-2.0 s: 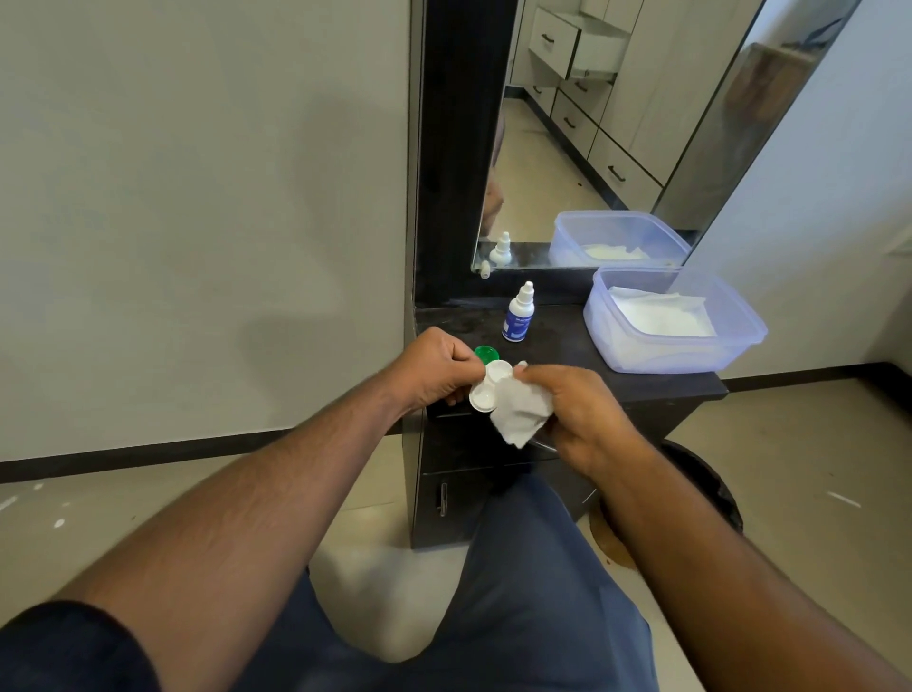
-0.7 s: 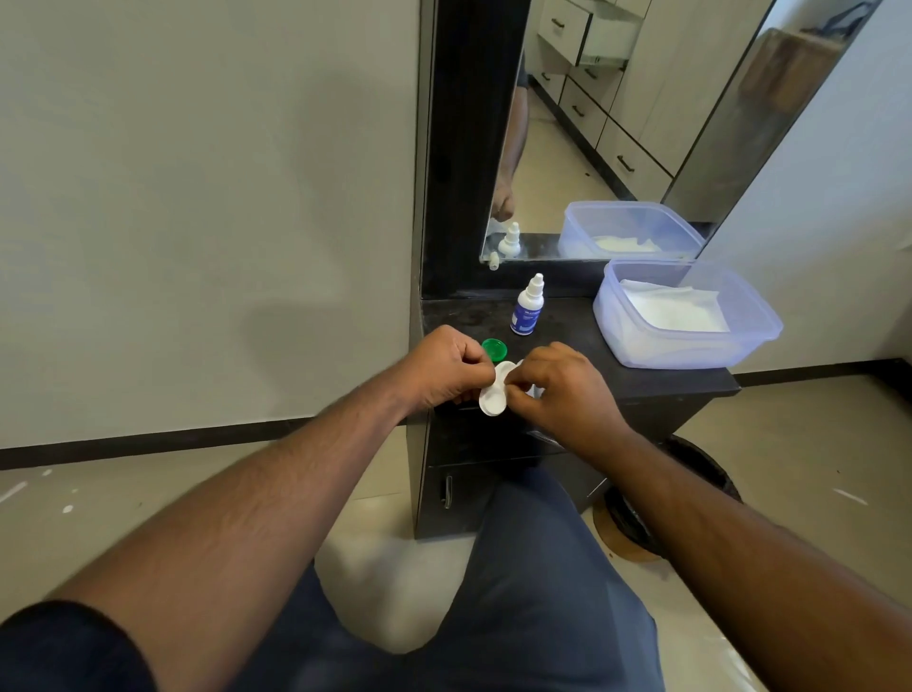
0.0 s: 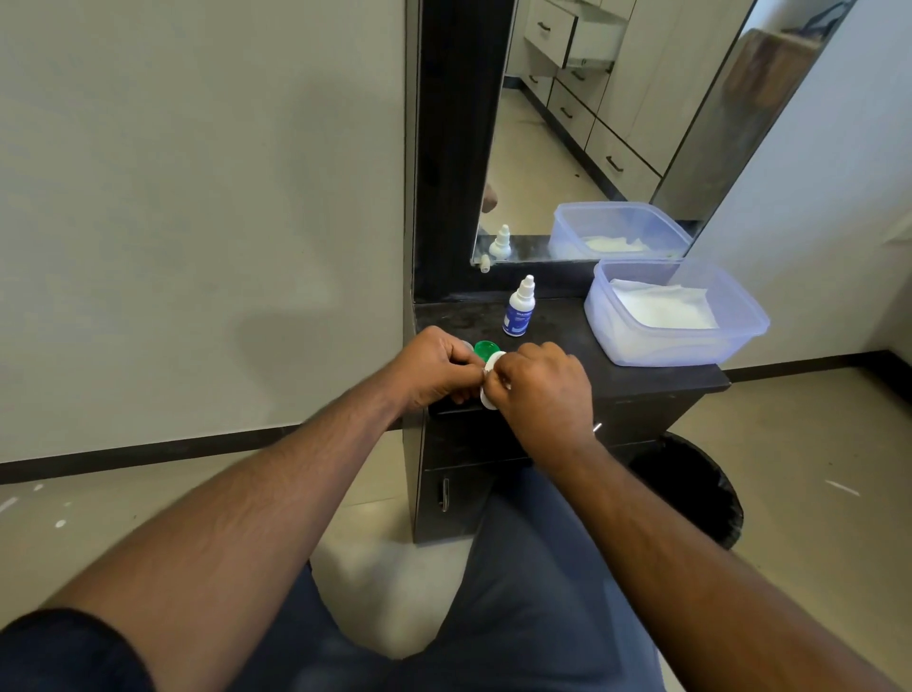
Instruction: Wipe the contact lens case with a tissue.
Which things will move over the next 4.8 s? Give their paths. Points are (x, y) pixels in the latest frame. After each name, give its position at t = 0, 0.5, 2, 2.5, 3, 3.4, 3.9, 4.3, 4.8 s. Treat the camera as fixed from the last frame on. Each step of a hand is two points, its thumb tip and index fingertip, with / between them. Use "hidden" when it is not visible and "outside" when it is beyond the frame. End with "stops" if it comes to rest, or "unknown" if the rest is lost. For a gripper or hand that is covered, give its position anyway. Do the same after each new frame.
white contact lens case: (490, 380) (499, 385) (488, 400) (489, 399) (496, 388) (497, 376) (507, 378) (509, 375) (514, 370)
white tissue: (525, 385) (539, 353) (522, 387) (534, 410) (521, 406) (536, 382) (526, 374) (528, 384) (522, 400)
left hand: (486, 376)/(492, 380) (483, 374)/(489, 385) (485, 384)/(489, 389) (482, 386)/(489, 392) (490, 378)/(497, 380) (481, 369)/(485, 375) (494, 372)/(500, 375) (499, 367)/(498, 372) (506, 375)/(506, 376)
right hand: (489, 369)/(504, 380) (561, 313)/(558, 314) (506, 400)/(492, 388) (501, 390)/(507, 382) (519, 371)/(517, 376) (560, 352)/(565, 351) (527, 372)/(536, 347) (533, 368)/(545, 350) (534, 375)/(538, 358)

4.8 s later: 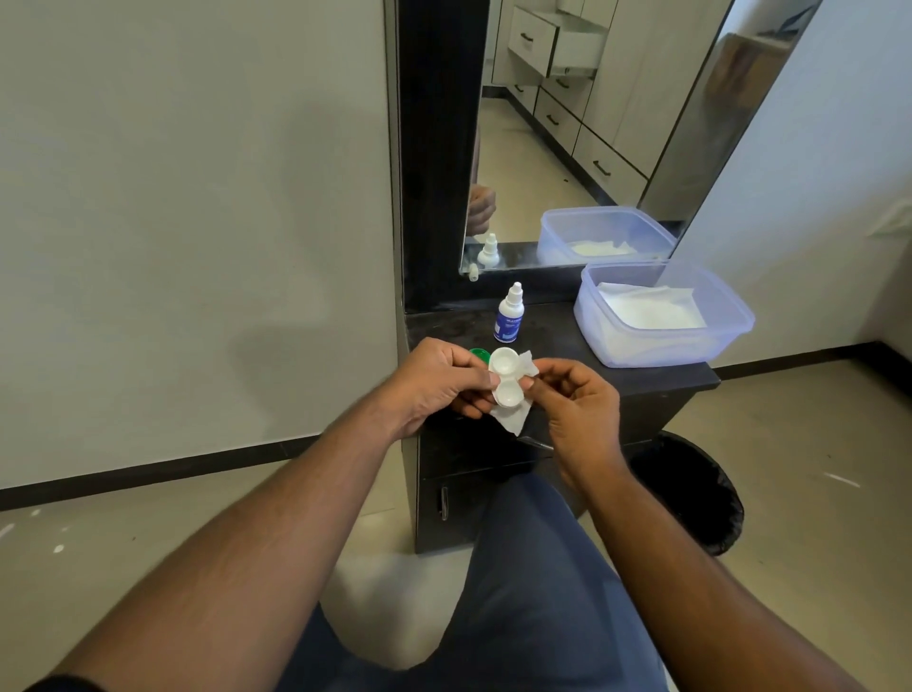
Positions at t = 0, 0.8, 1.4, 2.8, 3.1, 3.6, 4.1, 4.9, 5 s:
white contact lens case: (506, 377) (501, 354) (500, 363) (497, 377) (498, 371) (505, 383) (504, 391) stops
white tissue: (514, 405) (504, 407) (518, 412) (528, 429) (497, 442) (540, 393) (510, 409) (505, 406) (501, 410)
left hand: (498, 381)/(499, 382) (494, 363)/(496, 365) (493, 370)/(494, 381) (482, 379)/(489, 393) (484, 380)/(484, 397) (490, 388)/(495, 398) stops
right hand: (525, 380)/(528, 363) (521, 384)/(529, 373) (523, 375)/(521, 364) (509, 407)/(513, 407) (500, 395)/(505, 404) (568, 362)/(565, 363) (519, 413)/(504, 398) (500, 411)/(492, 404) (497, 421)/(485, 419)

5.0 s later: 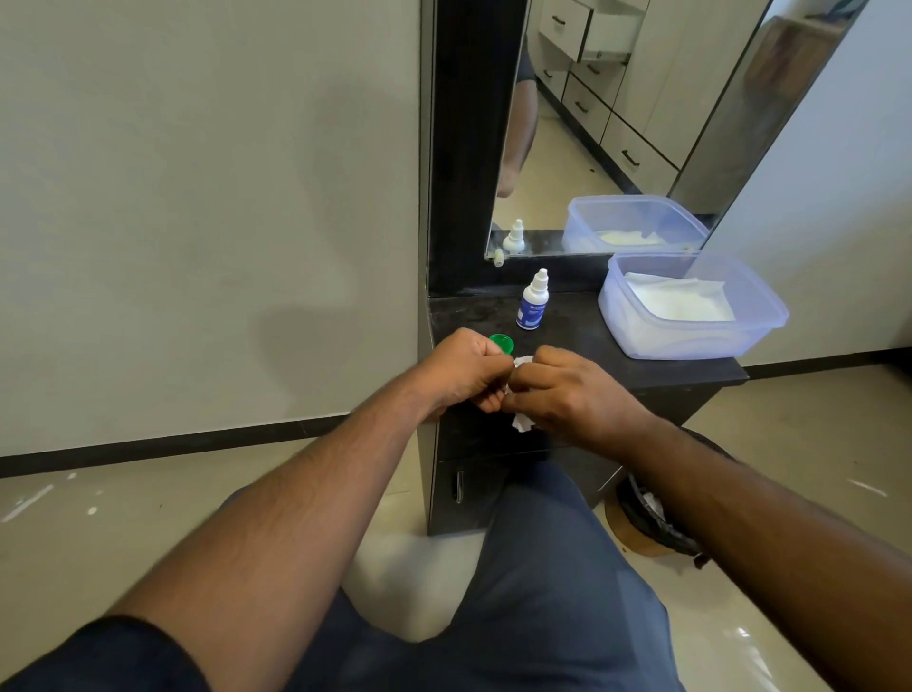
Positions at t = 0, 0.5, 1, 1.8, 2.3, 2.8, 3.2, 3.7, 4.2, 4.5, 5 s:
white contact lens case: (524, 379) (523, 380) (521, 365) (527, 368) hidden hidden hidden hidden (525, 347) (509, 329) (528, 336)
white tissue: (522, 395) (543, 388) (547, 389) (534, 398) (532, 399) (516, 401) (523, 398) (527, 379) (528, 383) (522, 386) (524, 411)
left hand: (509, 369)/(514, 385) (508, 372)/(514, 385) (509, 366)/(508, 379) (513, 369)/(513, 380) (515, 382)/(510, 394) (509, 374)/(502, 395) (509, 374)/(516, 387) (509, 369)/(515, 375) (511, 362)/(522, 368) (505, 342)/(509, 344) (529, 353)/(529, 357)
right hand: (517, 406)/(505, 404) (554, 402)/(541, 390) (571, 364)/(576, 356) (541, 371)/(540, 365) (531, 366)/(523, 366) (530, 377)/(520, 367) (544, 373)/(536, 360) (544, 353)/(539, 334) (546, 362)/(539, 347) (535, 375)/(528, 358) (533, 389)/(524, 374)

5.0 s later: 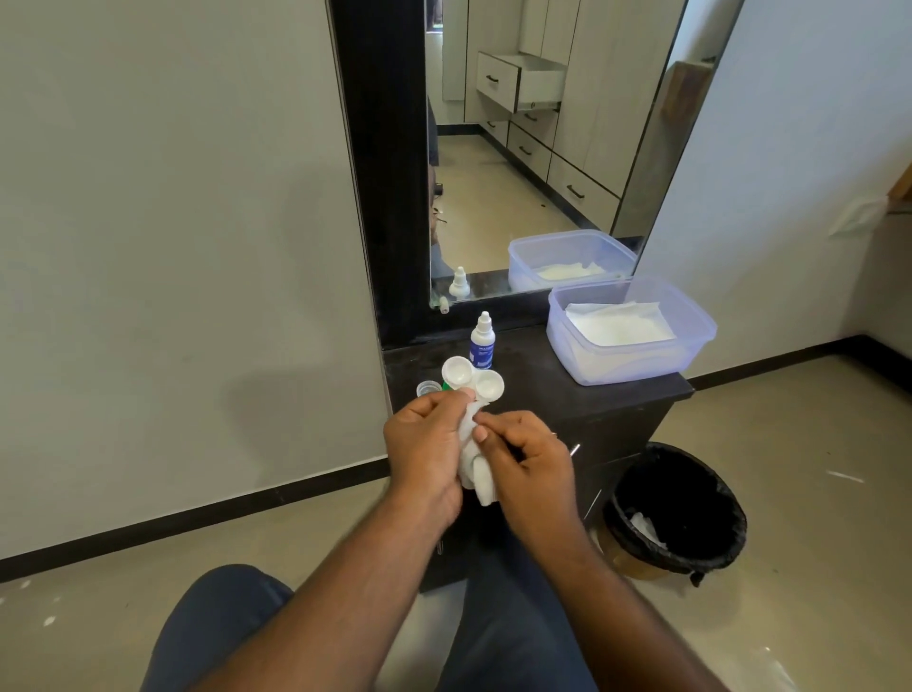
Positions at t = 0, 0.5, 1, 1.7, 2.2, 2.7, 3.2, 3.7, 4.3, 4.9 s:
white contact lens case: (472, 380) (498, 399) (482, 418) (472, 414) (481, 428) (478, 424) (468, 414) stops
white tissue: (476, 454) (510, 433) (503, 419) (520, 435) (501, 417) (519, 424) (472, 396) (469, 400) (490, 412) (488, 420)
left hand: (475, 396)/(475, 400) (479, 406)/(481, 385) (467, 406)/(478, 415) (460, 401)/(465, 415) (476, 407)/(477, 421) (473, 405)/(474, 418) (464, 394)/(468, 406) stops
right hand: (482, 431)/(471, 417) (513, 405)/(489, 395) (499, 400)/(496, 378) (513, 411)/(509, 409) (505, 415)/(490, 398) (510, 406)/(496, 396) (483, 409)/(473, 391) (477, 403)/(474, 397) (492, 419)/(480, 399) (487, 400)/(477, 384)

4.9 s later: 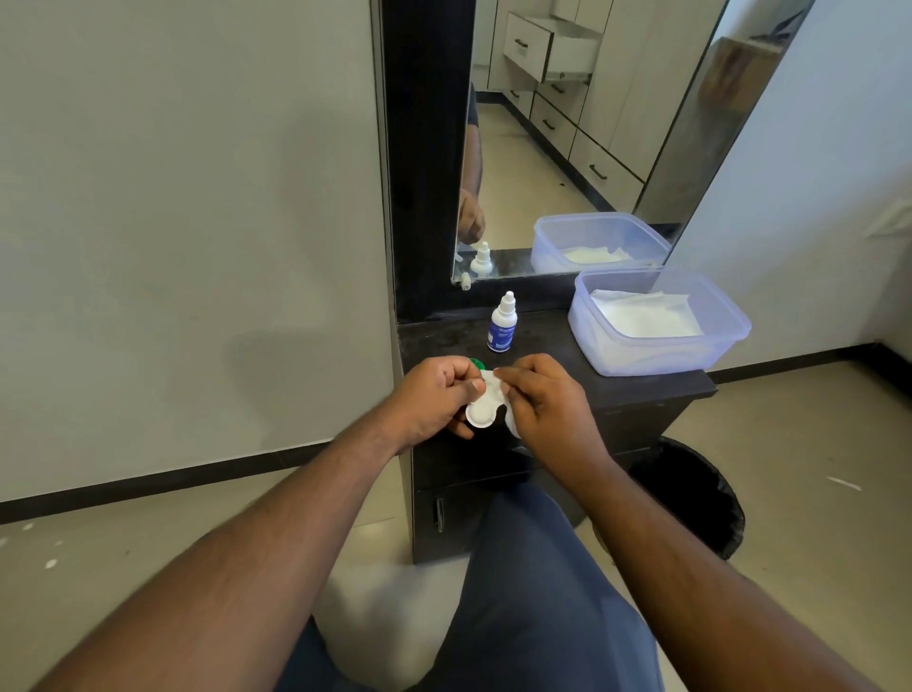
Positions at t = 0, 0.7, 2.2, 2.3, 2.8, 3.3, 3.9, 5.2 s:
white contact lens case: (487, 401) (490, 400) (487, 384) (486, 384) (487, 388) (488, 394) (486, 386) (483, 379)
white tissue: (507, 405) (495, 377) (516, 424) (516, 413) (512, 418) (498, 402) (504, 436) (502, 429)
left hand: (483, 381)/(485, 394) (481, 389)/(478, 397) (475, 384)/(473, 388) (474, 383)/(474, 387) (475, 383)/(476, 389) (482, 388)/(479, 395) (479, 384)/(477, 388) (470, 375)/(470, 381)
right hand: (507, 384)/(498, 367) (498, 395)/(498, 377) (513, 384)/(507, 368) (513, 384)/(509, 366) (498, 390)/(495, 372) (490, 397)/(486, 379) (490, 394)/(479, 384) (509, 404)/(496, 384)

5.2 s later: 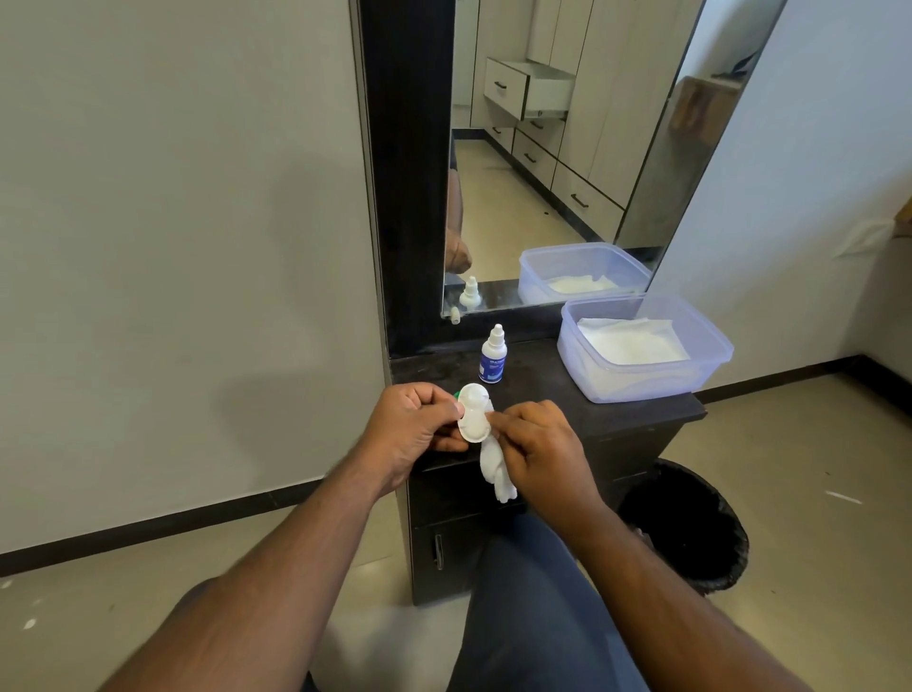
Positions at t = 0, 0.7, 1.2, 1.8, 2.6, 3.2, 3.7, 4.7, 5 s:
white tissue: (496, 462) (483, 464) (480, 465) (477, 467) (487, 468) (485, 462) (487, 455) (534, 423) (535, 424)
left hand: (462, 409)/(462, 414) (468, 415)/(469, 420) (465, 419)/(469, 423) (463, 413)/(461, 420) (459, 409)/(460, 415) (459, 407)/(459, 410) (461, 409)/(456, 406) (494, 408)/(477, 405) (491, 429)/(474, 409)
right hand: (502, 436)/(488, 417) (478, 453)/(469, 437) (462, 442)/(469, 434) (479, 460)/(478, 445) (495, 433)/(486, 424) (489, 419)/(481, 407) (499, 412)/(493, 404) (550, 384)/(543, 376) (548, 387)/(543, 379)

